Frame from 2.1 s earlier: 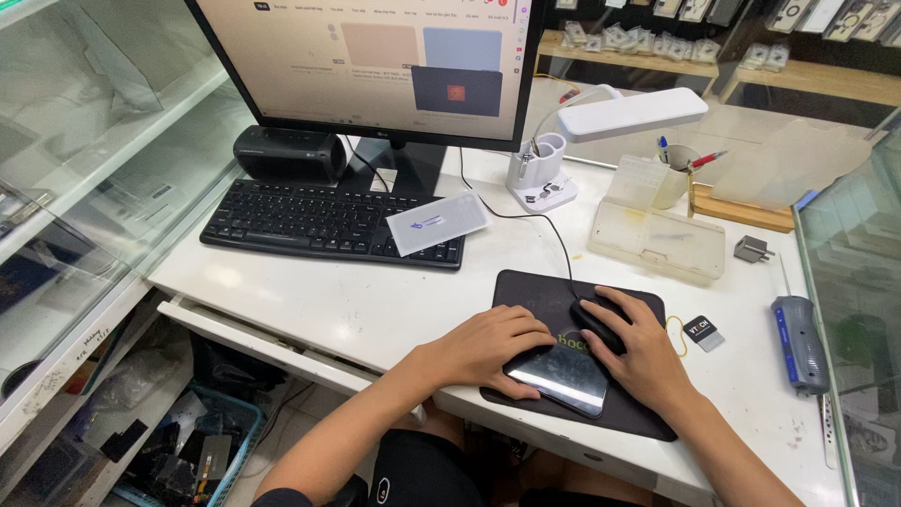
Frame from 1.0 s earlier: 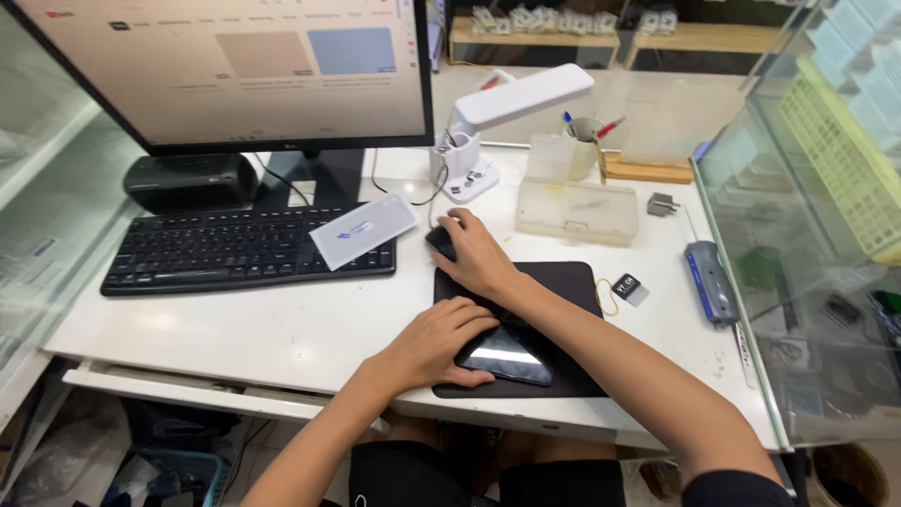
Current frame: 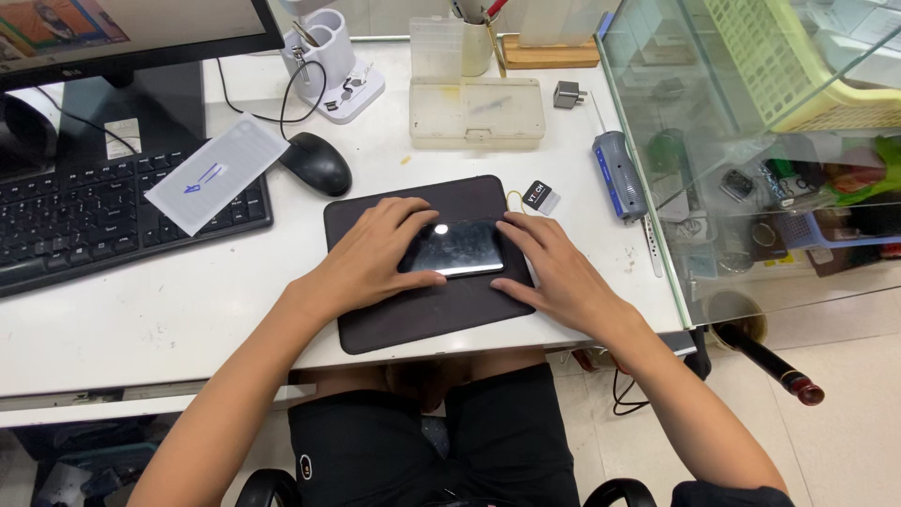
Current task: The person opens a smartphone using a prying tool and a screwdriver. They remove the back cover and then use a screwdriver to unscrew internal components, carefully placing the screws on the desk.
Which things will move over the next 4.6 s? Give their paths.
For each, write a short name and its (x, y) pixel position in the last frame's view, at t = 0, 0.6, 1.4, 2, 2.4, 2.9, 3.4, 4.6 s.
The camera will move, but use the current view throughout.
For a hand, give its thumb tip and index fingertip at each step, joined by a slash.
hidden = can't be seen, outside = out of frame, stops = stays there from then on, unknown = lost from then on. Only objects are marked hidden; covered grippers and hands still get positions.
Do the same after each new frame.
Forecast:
black smartphone: (450, 249) (452, 256) (463, 260) (463, 260) (463, 260) (472, 242) (468, 252) (493, 239)
yellow rubber band: (515, 203) (547, 248) (548, 252) (559, 263) (572, 256) (580, 233) (560, 228) (560, 228)
left hand: (440, 284)/(432, 213) (417, 283)/(396, 242) (368, 315)/(362, 280) (390, 324)/(388, 287) (418, 299)/(412, 239) (442, 286)/(451, 215) (441, 290)/(447, 223) (496, 257)/(492, 231)
right hand: (497, 286)/(500, 224) (520, 277)/(536, 257) (536, 275)/(538, 259) (559, 271)/(560, 263) (566, 280)/(570, 267) (578, 245)/(583, 235) (585, 219)/(594, 201) (512, 264)/(520, 221)

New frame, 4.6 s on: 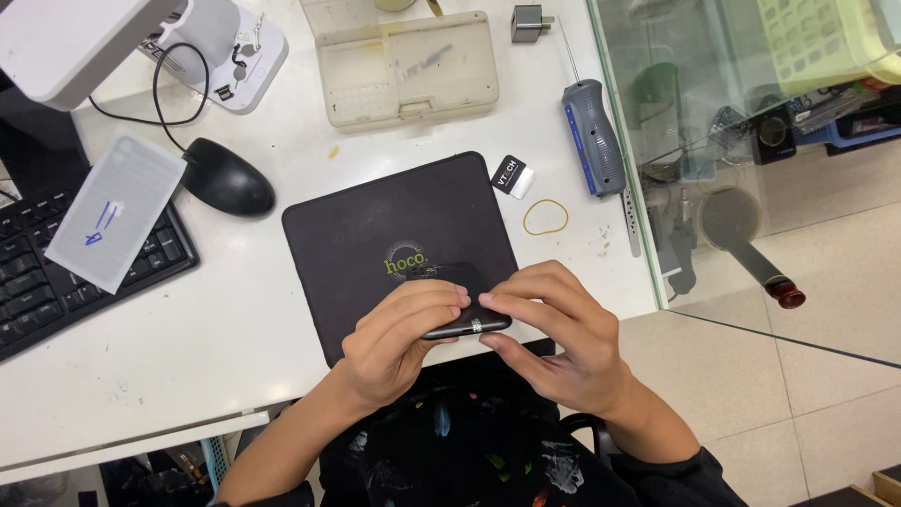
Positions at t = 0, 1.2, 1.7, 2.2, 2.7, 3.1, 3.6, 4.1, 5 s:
black smartphone: (458, 313) (427, 287) (384, 309) (396, 304) (367, 275) (361, 290) (378, 286) stops
clear plastic tub of tools: hidden (689, 151) (665, 157) (695, 185) (661, 453) (557, 244) (538, 229) stops
left hand: (463, 332)/(455, 305) (389, 294)/(384, 281) (385, 263)/(400, 261) (351, 312)/(343, 304) (337, 284)/(328, 269) (340, 296)/(336, 281) (365, 294)/(358, 272) (370, 290)/(363, 273) (372, 295)/(367, 275)
right hand: (482, 336)/(485, 299) (702, 215)/(697, 209) (676, 167)/(669, 177) (707, 200)/(707, 202) (739, 471)/(736, 464) (623, 276)/(625, 270) (555, 238)/(562, 239) (548, 226)/(551, 216) (561, 236)/(567, 223)

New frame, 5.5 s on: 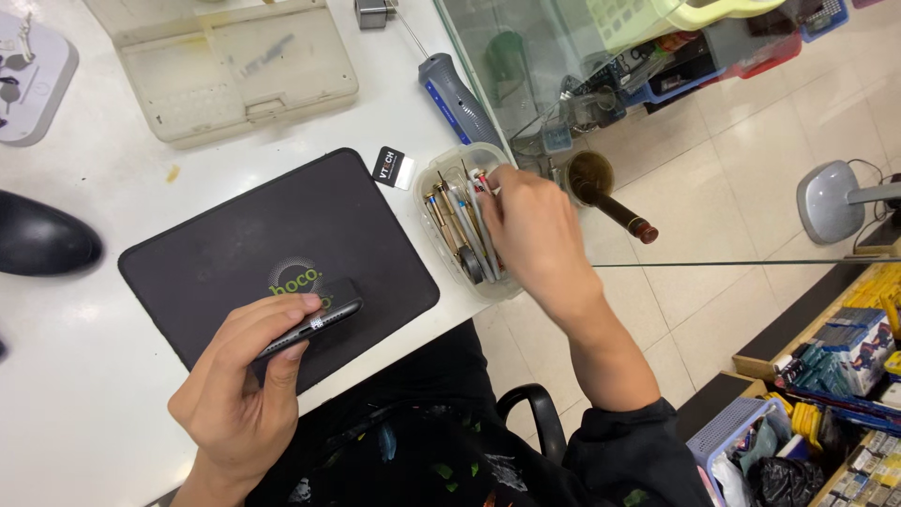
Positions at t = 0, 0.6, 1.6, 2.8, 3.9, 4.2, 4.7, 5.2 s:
black smartphone: (313, 317) (315, 323) (349, 367) (311, 364) (292, 377) (301, 371) (304, 364) (309, 358)
gold screwdriver with red band: hidden hidden (555, 242) (372, 342) (343, 381) (331, 389) (305, 408) (301, 410)
gold screwdriver with red cap: (483, 183) (489, 225) stops
left hand: (305, 325)/(293, 308) (307, 326)/(288, 312) (376, 422)/(365, 406) (330, 368)/(313, 342) (325, 363)/(314, 347) (322, 364)/(310, 349) (316, 356)/(308, 345) (320, 354)/(308, 341)
right hand: (483, 190)/(496, 187) (506, 258)/(506, 249) (578, 250)/(591, 253) (352, 351)/(354, 291) (365, 387)/(301, 393) (389, 399)/(321, 402) (287, 458)/(154, 410) (284, 467)/(122, 413)

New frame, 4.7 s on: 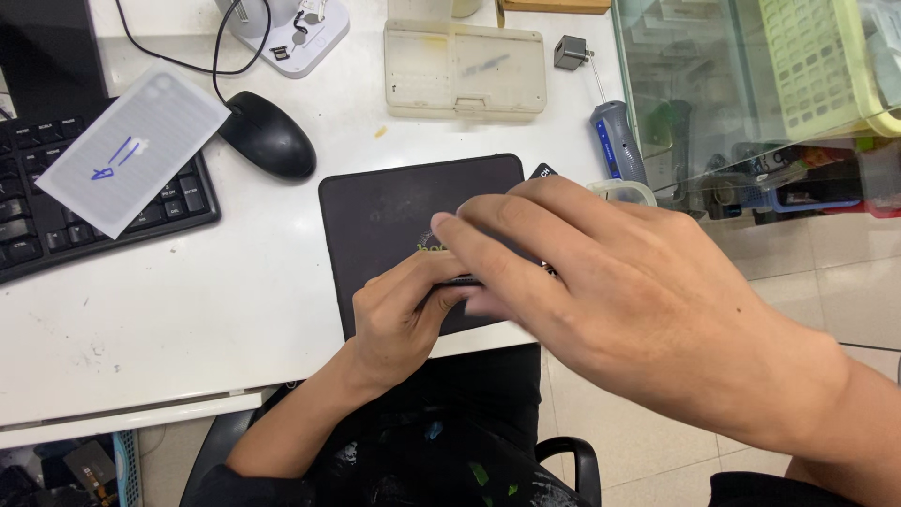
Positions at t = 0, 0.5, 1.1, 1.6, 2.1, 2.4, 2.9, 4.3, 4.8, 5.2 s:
black smartphone: (459, 282) (465, 278) (476, 282) (464, 288) (470, 285) (478, 287) (485, 282) (459, 283) stops
gold screwdriver with red band: (546, 269) (554, 264) (620, 277) (497, 296) (515, 269) (444, 50) outside hidden hidden hidden
left hand: (469, 280)/(470, 266) (473, 279)/(471, 263) (472, 287)/(463, 256) (473, 293)/(455, 258) (469, 291)/(451, 256) (475, 290)/(457, 258) (479, 293)/(474, 269) (481, 292)/(476, 268) (478, 292)/(476, 270) (473, 288)/(473, 275)
right hand: (499, 313)/(452, 232) (504, 313)/(446, 221) (577, 286)/(574, 183) (497, 299)/(481, 271) (497, 248)/(499, 235) (450, 55)/(447, 46) outside/(502, 21) (499, 298)/(518, 260) (503, 314)/(531, 294) (499, 321)/(523, 294)

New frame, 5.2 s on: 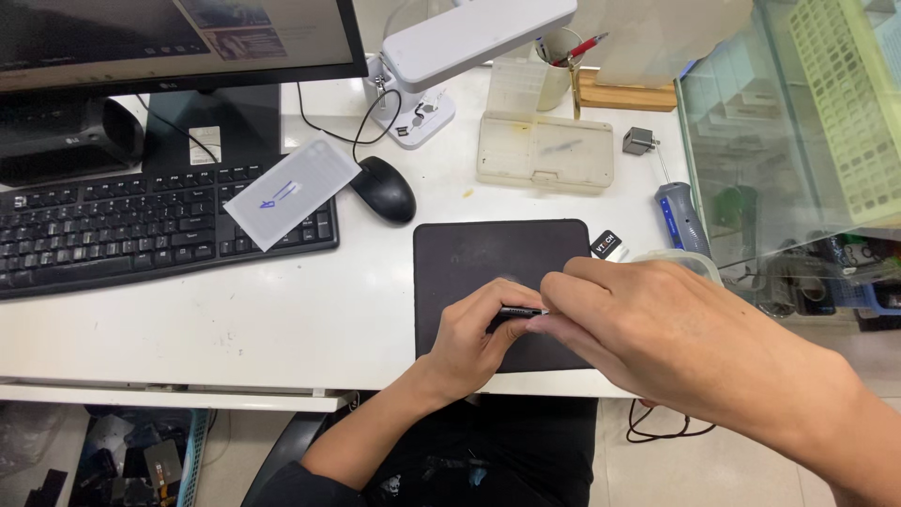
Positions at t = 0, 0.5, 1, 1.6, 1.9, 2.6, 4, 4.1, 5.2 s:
black smartphone: (520, 313) (521, 310) (521, 307) (527, 307) (527, 306) (525, 319) (536, 323) (537, 322) (469, 313)
gold screwdriver with red band: hidden hidden hidden (583, 286) (583, 288) (568, 327) (580, 88) (582, 91) (577, 203)
left hand: (536, 318)/(538, 305) (541, 317)/(539, 300) (542, 313)/(539, 296) (543, 314)/(542, 296) (545, 315)/(543, 295) (544, 330)/(541, 306) (547, 335)/(543, 311) (547, 336)/(543, 312) (441, 293)/(420, 267)
right hand: (559, 336)/(582, 318) (573, 321)/(579, 306) (584, 311)/(532, 249) (566, 323)/(543, 239) (559, 319)/(548, 240) (561, 339)/(550, 304) (532, 127)/(535, 126) (538, 124)/(539, 124) (614, 247)/(615, 220)

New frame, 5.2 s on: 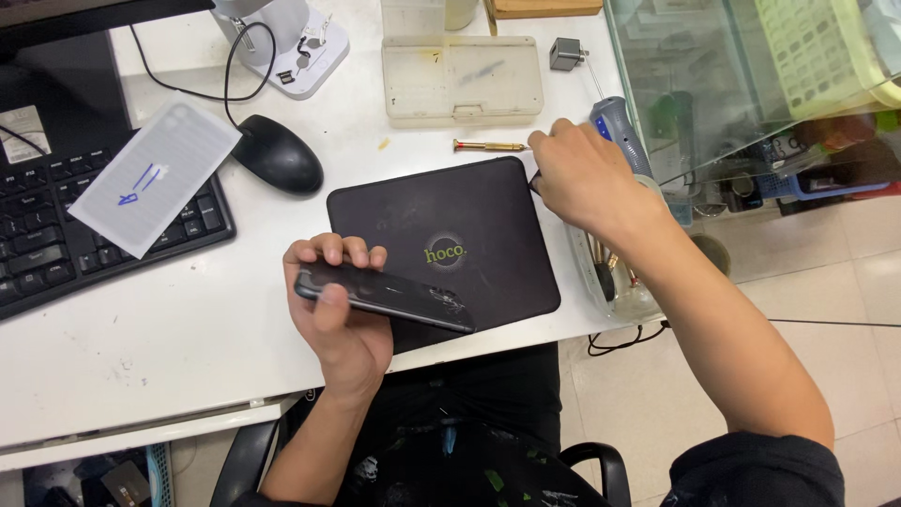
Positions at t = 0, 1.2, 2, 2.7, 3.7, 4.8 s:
black smartphone: (386, 297) (462, 273) (462, 286) (462, 289) (469, 295) (468, 303)
black and silver prying card: (536, 183) (523, 303) (481, 306) (485, 306) (490, 316) (496, 319)
left hand: (344, 285)/(318, 256) (515, 269)/(443, 252) (502, 276)/(446, 268) (509, 284)/(449, 270) (514, 291)/(457, 276) (520, 299)/(458, 285)
right hand: (543, 183)/(540, 152) (516, 307)/(526, 298) (494, 322)/(488, 302) (518, 320)/(499, 294) (510, 317)/(503, 301) (505, 323)/(501, 300)

